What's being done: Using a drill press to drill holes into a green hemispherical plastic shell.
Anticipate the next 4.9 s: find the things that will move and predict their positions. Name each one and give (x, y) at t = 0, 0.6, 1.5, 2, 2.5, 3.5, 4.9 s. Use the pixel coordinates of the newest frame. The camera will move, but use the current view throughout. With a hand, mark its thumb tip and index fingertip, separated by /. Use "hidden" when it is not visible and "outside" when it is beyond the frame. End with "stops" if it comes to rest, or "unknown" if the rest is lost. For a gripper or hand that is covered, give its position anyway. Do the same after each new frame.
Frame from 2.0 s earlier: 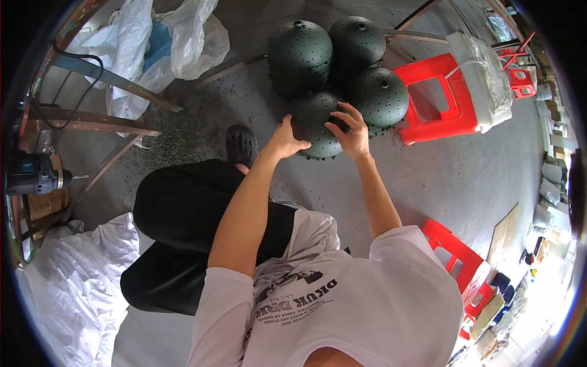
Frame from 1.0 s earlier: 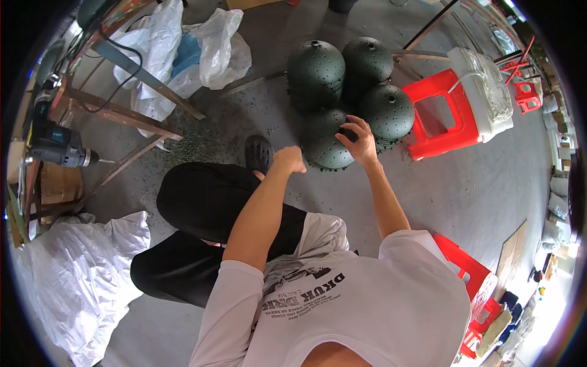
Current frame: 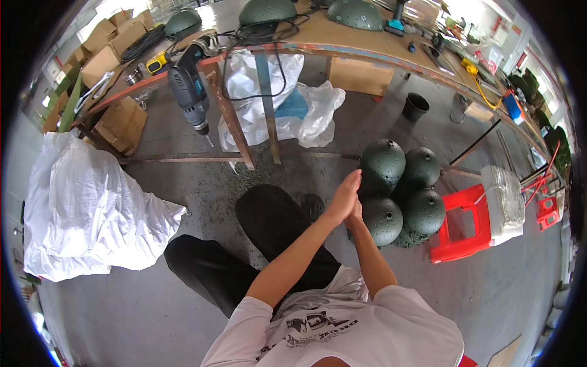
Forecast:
green perforated plastic dome shell: (268, 12) (268, 12) (241, 12) (265, 49) (239, 204) (226, 207) (245, 189)
left hand: (348, 176)/(348, 176) (249, 211)/(241, 208) (224, 212)/(216, 200) (227, 188)/(223, 162) (228, 209)/(227, 194) (201, 197)/(200, 198) (135, 210)/(134, 191)
right hand: (333, 197)/(334, 183) (281, 15)/(279, 22) outside (281, 21)/(286, 23) (271, 189)/(277, 184) (225, 187)/(231, 186) (228, 174)/(237, 169)

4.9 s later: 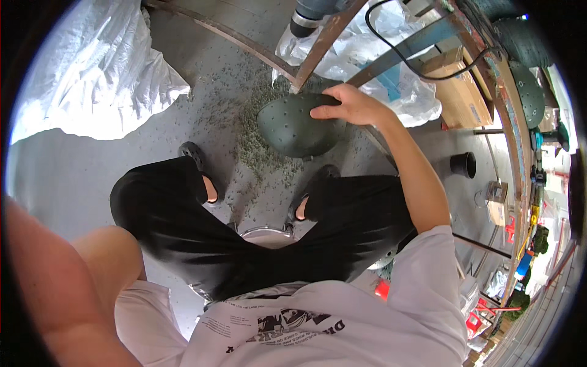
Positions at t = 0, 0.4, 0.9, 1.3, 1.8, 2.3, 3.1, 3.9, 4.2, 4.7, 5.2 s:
green perforated plastic dome shell: (300, 125) (300, 126) (296, 123) (288, 115) (275, 106) (281, 91) (280, 89) stops
left hand: (132, 153)/(152, 90) (224, 85)/(266, 25) (170, 59)/(220, 17) (227, 71)/(229, 66) (268, 101)/(261, 83) (276, 81)/(267, 64) (275, 74)/(267, 60) (276, 72)/(268, 57) stops
right hand: (314, 114)/(322, 110) (316, 118)/(324, 113) (310, 112)/(319, 109) (304, 101)/(307, 103) (294, 92)/(293, 88) (300, 75)/(298, 75) (301, 68)/(300, 70) (303, 65)/(300, 67) stops

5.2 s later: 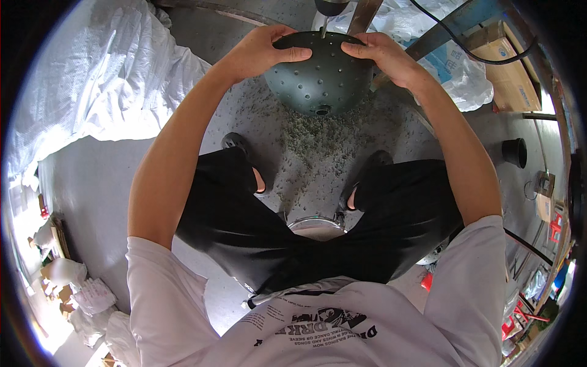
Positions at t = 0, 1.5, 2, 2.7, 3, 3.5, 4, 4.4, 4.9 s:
green perforated plastic dome shell: (318, 72) (315, 73) (317, 68) (325, 91) (319, 86) (309, 85) (319, 83) (319, 94) (320, 83)
left hand: (311, 56)/(300, 39) (305, 57)/(299, 47) (312, 44)/(305, 33) (309, 98)/(312, 72) (304, 93)/(304, 67) (285, 95)/(289, 72) (284, 96)/(281, 62) (319, 99)/(314, 69) (313, 75)/(306, 54)
right hand: (340, 47)/(340, 48) (339, 45)/(337, 48) (345, 36)/(340, 38) (331, 84)/(339, 74) (328, 102)/(341, 60) (351, 98)/(347, 55) (349, 98)/(351, 58) (336, 97)/(334, 65) (340, 66)/(338, 60)

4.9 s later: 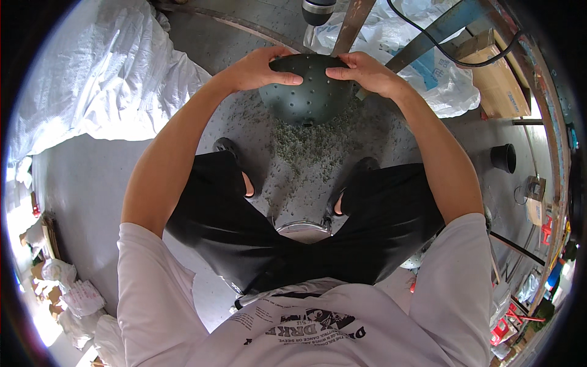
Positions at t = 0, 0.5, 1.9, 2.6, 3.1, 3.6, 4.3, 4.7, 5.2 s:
green perforated plastic dome shell: (306, 89) (308, 78) (305, 78) (304, 78) (301, 78) (300, 79) (309, 84) (306, 92) (305, 92)
left hand: (299, 81)/(295, 62) (301, 71)/(294, 49) (301, 66)/(291, 50) (300, 67)/(290, 49) (300, 66)/(290, 50) (298, 65)/(289, 55) (303, 83)/(301, 61) (294, 94)/(295, 73) (279, 102)/(279, 75)
right hand: (326, 73)/(325, 67) (327, 58)/(331, 53) (327, 54)/(329, 54) (327, 54)/(329, 56) (327, 52)/(330, 54) (325, 52)/(325, 57) (324, 68)/(326, 66) (320, 80)/(323, 73) (330, 87)/(330, 80)

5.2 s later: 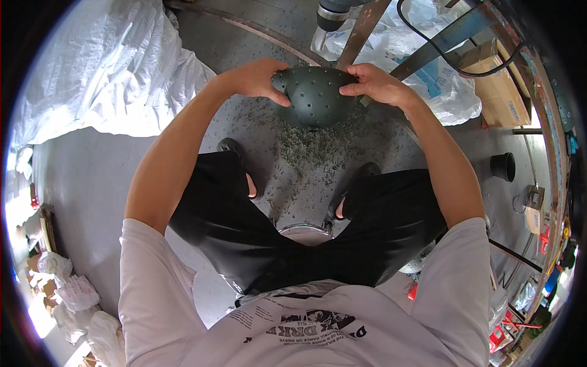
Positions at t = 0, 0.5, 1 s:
left hand: (289, 104)/(289, 78) (289, 95)/(288, 75) (310, 93)/(302, 70)
right hand: (338, 92)/(337, 85) (338, 96)/(337, 87) (329, 86)/(329, 75)

